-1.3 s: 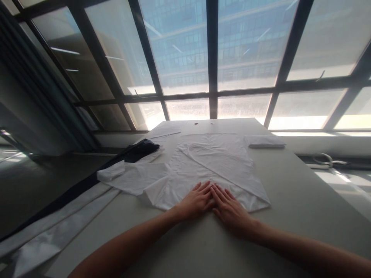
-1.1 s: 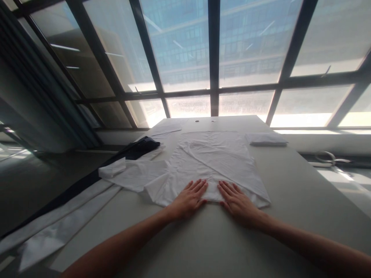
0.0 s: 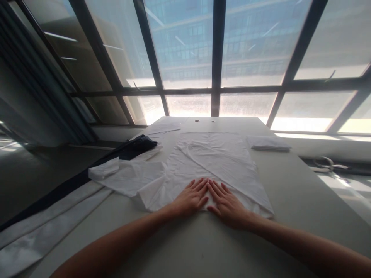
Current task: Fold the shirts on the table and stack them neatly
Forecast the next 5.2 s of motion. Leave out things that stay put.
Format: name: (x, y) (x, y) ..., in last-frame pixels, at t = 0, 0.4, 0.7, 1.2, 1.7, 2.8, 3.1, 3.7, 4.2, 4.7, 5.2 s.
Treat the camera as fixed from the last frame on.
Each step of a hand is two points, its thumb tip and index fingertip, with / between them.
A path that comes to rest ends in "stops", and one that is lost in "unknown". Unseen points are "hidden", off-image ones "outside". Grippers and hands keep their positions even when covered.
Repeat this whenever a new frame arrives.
left hand: (208, 198)/(211, 183) (190, 194)/(193, 181) (190, 185)/(195, 175) (208, 203)/(214, 190) (192, 204)/(194, 187) (200, 218)/(208, 198) (200, 221)/(207, 198) (198, 206)/(202, 194) (170, 181)/(174, 176) (107, 181)/(108, 172) (112, 147)/(114, 150)

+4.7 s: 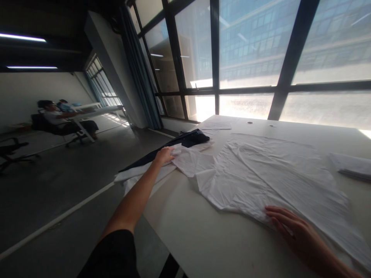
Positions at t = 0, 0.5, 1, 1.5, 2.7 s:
white long-sleeved shirt: (264, 174) (263, 174) (265, 176) (266, 181) (267, 181)
left hand: (174, 157)/(175, 150) (183, 132)/(183, 134) (255, 175)/(255, 170) (238, 181)/(244, 170) (216, 156)/(220, 154)
right hand: (271, 222)/(263, 216) (260, 193)/(254, 191) (248, 164)/(245, 166) (259, 165)/(262, 166) (309, 124)/(314, 120)

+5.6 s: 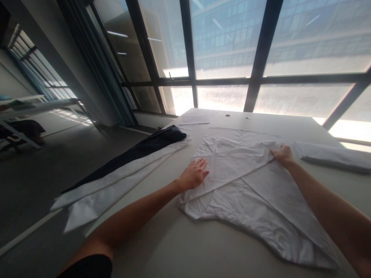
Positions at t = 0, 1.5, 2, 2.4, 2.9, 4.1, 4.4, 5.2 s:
left hand: (208, 171)/(208, 163) (197, 195)/(204, 195) (195, 198)/(203, 199) (205, 163)/(207, 156) (199, 163)/(200, 155) (212, 177)/(219, 168) (220, 170)/(223, 161) (219, 171)/(222, 162)
right hand: (271, 151)/(274, 149) (281, 154)/(280, 149) (282, 153)/(281, 148) (230, 154)/(227, 149) (238, 155)/(241, 148) (243, 153)/(244, 145) (223, 160)/(222, 152) (241, 160)/(244, 151)

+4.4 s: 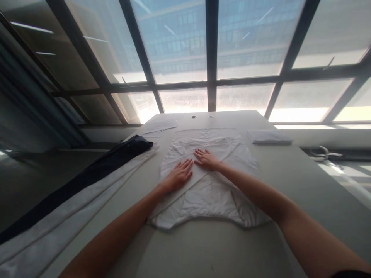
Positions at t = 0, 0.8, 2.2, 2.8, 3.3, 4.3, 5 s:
white long-sleeved shirt: (207, 171) (207, 171) (207, 171) (207, 171) (207, 172) (215, 173) (220, 175)
left hand: (192, 172)/(194, 162) (192, 172)/(193, 163) (192, 172)/(194, 163) (175, 165)/(176, 157) (174, 165)/(176, 157) (180, 178)/(178, 168) (182, 173)/(181, 161)
right hand: (194, 161)/(192, 153) (209, 157)/(211, 148) (257, 152)/(254, 148) (236, 165)/(236, 157) (236, 165)/(235, 157) (240, 157)/(236, 149) (219, 199)/(219, 180)

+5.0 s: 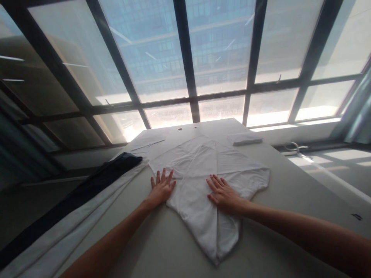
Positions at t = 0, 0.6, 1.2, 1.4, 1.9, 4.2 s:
white long-sleeved shirt: (206, 174) (217, 186) (221, 187) (219, 188) (200, 192) (198, 180)
left hand: (174, 181)/(172, 170) (184, 180)/(185, 169) (172, 181)/(175, 172) (165, 187)/(168, 177) (139, 213)/(143, 199) (130, 195)/(130, 196)
right hand: (208, 196)/(207, 180) (253, 204)/(238, 190) (264, 182)/(264, 173) (260, 181)/(260, 172) (239, 177)/(237, 168) (265, 183)/(265, 182)

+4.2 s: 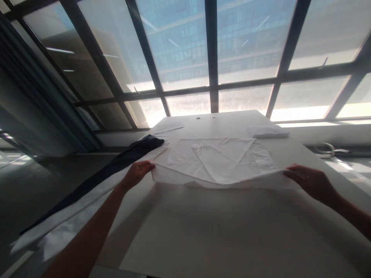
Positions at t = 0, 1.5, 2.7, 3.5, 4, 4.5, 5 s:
left hand: (156, 166)/(155, 168) (210, 180)/(214, 166) (170, 161)/(166, 165) (216, 181)/(220, 169) (212, 178)/(216, 168) (171, 163)/(172, 160) (170, 161)/(169, 162)
right hand: (285, 175)/(286, 175) (271, 163)/(269, 162) (270, 163)/(269, 161) (217, 175)/(218, 164) (267, 168)/(270, 159) (269, 170)/(272, 161) (269, 169)/(271, 162)

